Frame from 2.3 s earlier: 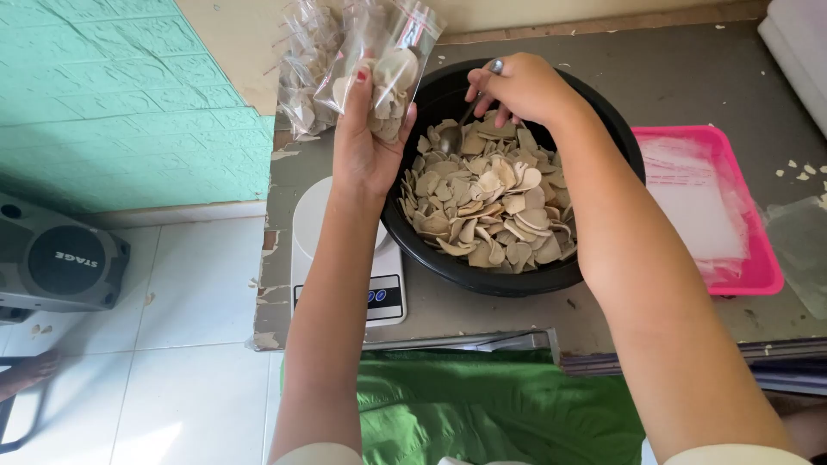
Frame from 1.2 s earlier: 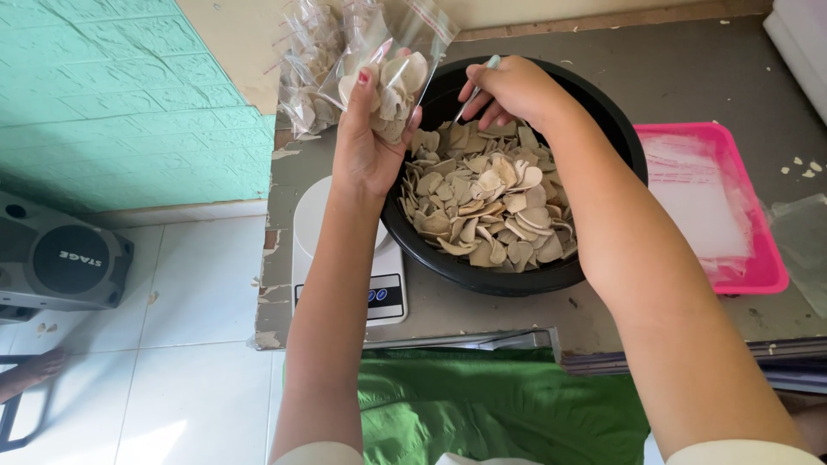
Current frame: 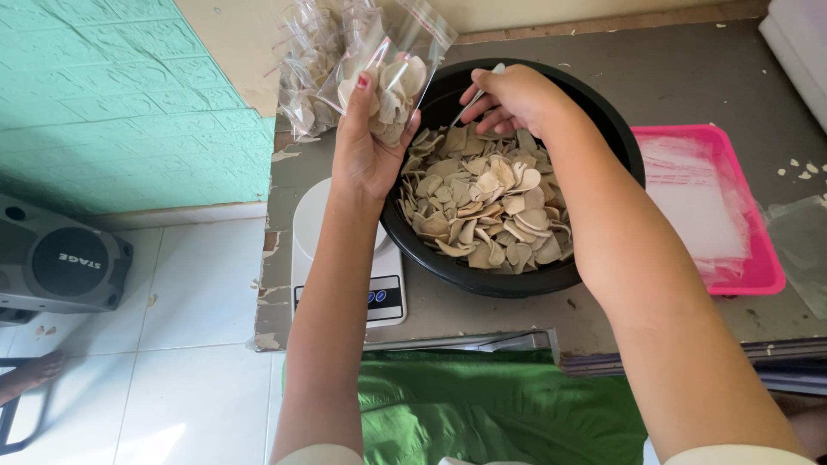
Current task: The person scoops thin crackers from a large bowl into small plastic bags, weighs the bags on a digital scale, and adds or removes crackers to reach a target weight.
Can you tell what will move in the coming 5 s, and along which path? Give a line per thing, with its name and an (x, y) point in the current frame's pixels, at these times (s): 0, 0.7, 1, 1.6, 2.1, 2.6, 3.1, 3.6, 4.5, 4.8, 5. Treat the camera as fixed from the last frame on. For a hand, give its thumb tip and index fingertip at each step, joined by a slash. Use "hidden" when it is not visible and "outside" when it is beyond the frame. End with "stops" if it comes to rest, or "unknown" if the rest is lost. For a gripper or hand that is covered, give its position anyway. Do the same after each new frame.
metal spoon: (463, 112) (473, 94) (484, 78) (521, 25) (453, 46) (471, 57) (485, 65) (460, 99) (460, 125) (456, 107) (464, 90)
clear plastic bag of crackers: (393, 80) (392, 79) (393, 79) (413, 87) (414, 82) (351, 74) (372, 72) (375, 73) (389, 74) stops
left hand: (364, 78)/(383, 63) (349, 72)/(380, 59) (353, 75)/(373, 64) (373, 70)/(410, 62) (371, 72)/(407, 61) (309, 83)/(349, 53) (346, 79)/(359, 70) (353, 78)/(369, 66) (348, 73)/(376, 59) (344, 76)/(373, 55) (352, 77)/(377, 62)
right hand: (477, 72)/(462, 106) (499, 33)/(480, 76) outside/(499, 48) outside (488, 16)/(472, 34) outside (509, 4)/(492, 43) (463, 54)/(461, 82) (468, 88)/(462, 117) (472, 56)/(461, 91) (483, 24)/(478, 64)

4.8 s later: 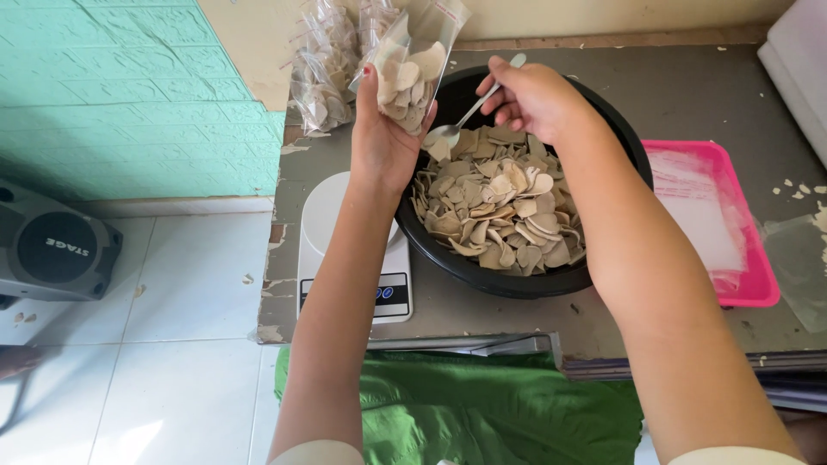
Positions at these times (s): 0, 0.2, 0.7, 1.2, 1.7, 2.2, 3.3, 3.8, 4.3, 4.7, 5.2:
metal spoon: (473, 110) (485, 93) (488, 94) (469, 132) (463, 131) (464, 132) (475, 113) (465, 122) (464, 133) stops
right hand: (493, 61)/(480, 95) (508, 30)/(500, 68) (508, 33)/(499, 72) (461, 103)/(467, 135) (463, 86)/(464, 120) (466, 90)/(465, 123) (491, 62)/(483, 99) (465, 76)/(468, 108) (461, 91)/(463, 124) (455, 99)/(459, 132) (464, 83)/(465, 118)

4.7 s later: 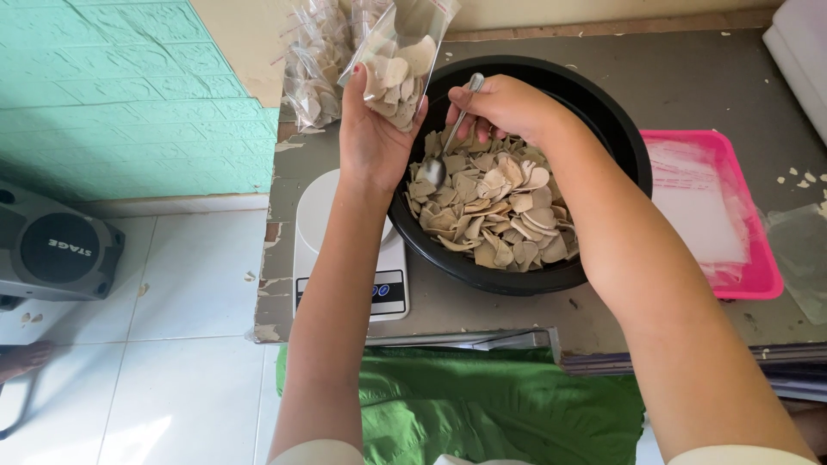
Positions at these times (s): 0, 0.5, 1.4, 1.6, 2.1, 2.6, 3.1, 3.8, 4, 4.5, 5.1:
metal spoon: (454, 132) (453, 129) (543, 19) (535, 17) (510, 14) outside (529, 63) (536, 47) (538, 42) (557, 110) (486, 86)
clear plastic bag of crackers: (399, 68) (399, 67) (426, 74) (427, 73) (416, 69) (384, 60) (398, 61) (437, 59) (462, 59) (462, 68) (338, 91)
left hand: (360, 67)/(381, 53) (362, 69)/(382, 51) (396, 67)/(415, 64) (396, 66)/(413, 64) (380, 66)/(405, 55) (346, 67)/(375, 48) (384, 71)/(386, 56) (417, 88)/(408, 52) (452, 102)/(436, 61) (462, 109)/(449, 71) (344, 120)/(298, 70)
right hand: (447, 91)/(452, 125) (456, 75)/(458, 111) outside/(609, 1) outside outside/(528, 7) outside outside/(515, 1) (478, 35)/(481, 43) (492, 35)/(495, 34) (536, 6)/outside (482, 101)/(486, 44)

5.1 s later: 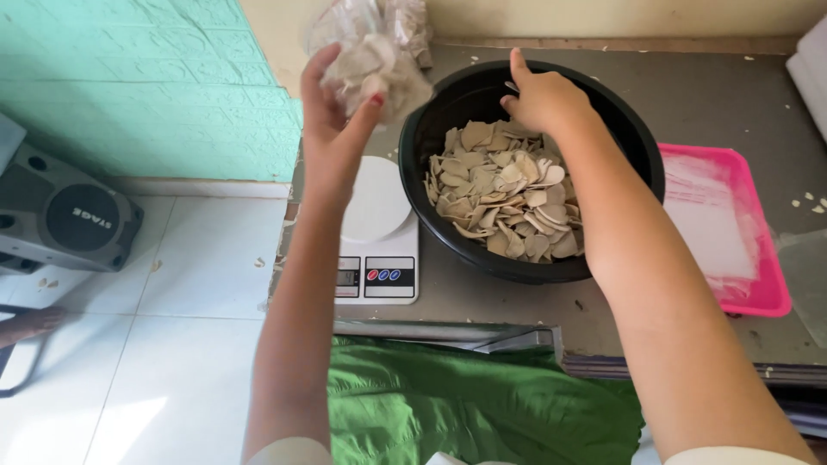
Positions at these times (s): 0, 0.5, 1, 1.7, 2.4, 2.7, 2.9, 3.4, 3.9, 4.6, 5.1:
clear plastic bag of crackers: (375, 75) (349, 177) (365, 196) (363, 196) (364, 197) (361, 195) (354, 188) (334, 96) (342, 96) (351, 103) (351, 103)
left hand: (378, 102)/(341, 51) (332, 184)/(333, 168) (346, 182)/(341, 169) (286, 172)/(287, 161) (335, 168)/(339, 187) (340, 179)/(342, 178) (337, 175)/(340, 168) (310, 100)/(313, 91) (329, 102)/(320, 90) (321, 108)/(285, 81) (529, 101)/(519, 57)
right hand: (507, 100)/(515, 47) (500, 105)/(517, 47) (499, 107)/(514, 47) (498, 106)/(512, 69) (495, 107)/(515, 46) (491, 108)/(511, 49) (490, 106)/(507, 50) (490, 111)/(508, 50) (490, 107)/(508, 49) (490, 109)/(510, 51) (595, 24)/outside

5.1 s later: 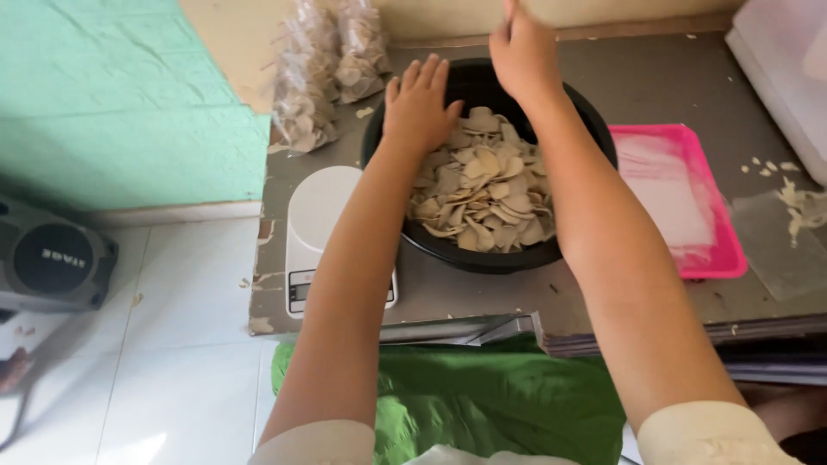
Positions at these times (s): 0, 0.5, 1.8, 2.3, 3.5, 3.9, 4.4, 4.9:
metal spoon: hidden hidden (509, 29) (566, 24) (508, 44) (487, 65) (492, 62) (462, 52)
empty clear plastic bag: hidden hidden (446, 115) (445, 109) (448, 111) (446, 110) (459, 65) (423, 41)
left hand: (460, 101)/(444, 60) (449, 121)/(434, 70) (430, 92)/(438, 75) (433, 92)/(437, 72) (439, 101)/(440, 80) (443, 102)/(444, 80) (379, 45)/(405, 39) (385, 49)/(409, 49)
right hand: (505, 24)/outside (637, 161)/(650, 149) outside outside outside/(519, 9) outside/(486, 38) outside/(487, 24) outside/(481, 26)

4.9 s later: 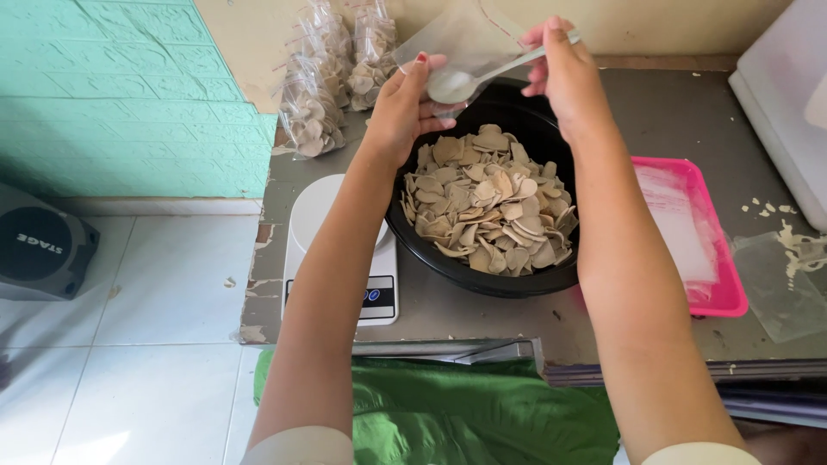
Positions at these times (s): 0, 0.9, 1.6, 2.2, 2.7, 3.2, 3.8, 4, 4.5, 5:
metal spoon: (500, 70) (473, 63) (580, 99) (515, 148) (502, 192) (512, 128) (491, 221) (508, 175) (523, 114) (473, 155)
empty clear plastic bag: (463, 54) (451, 66) (465, 71) (457, 64) (451, 64) (451, 63) (452, 66) (451, 65) (450, 62) (444, 64)
left hand: (423, 58)/(446, 61) (402, 48)/(443, 56) (410, 48)/(447, 60) (398, 47)/(435, 56) (395, 47)/(433, 54) (394, 48)/(432, 54) (397, 48)/(434, 55) (395, 48)/(433, 55) stops
right hand: (553, 22)/(523, 46) (517, 45)/(504, 53) (618, 15)/(593, 67) (517, 109)/(517, 136) (505, 143)/(501, 164) (521, 82)/(521, 109) (464, 195)/(481, 209) (487, 139)/(496, 163) (545, 53)/(541, 85) (478, 120)/(476, 142)

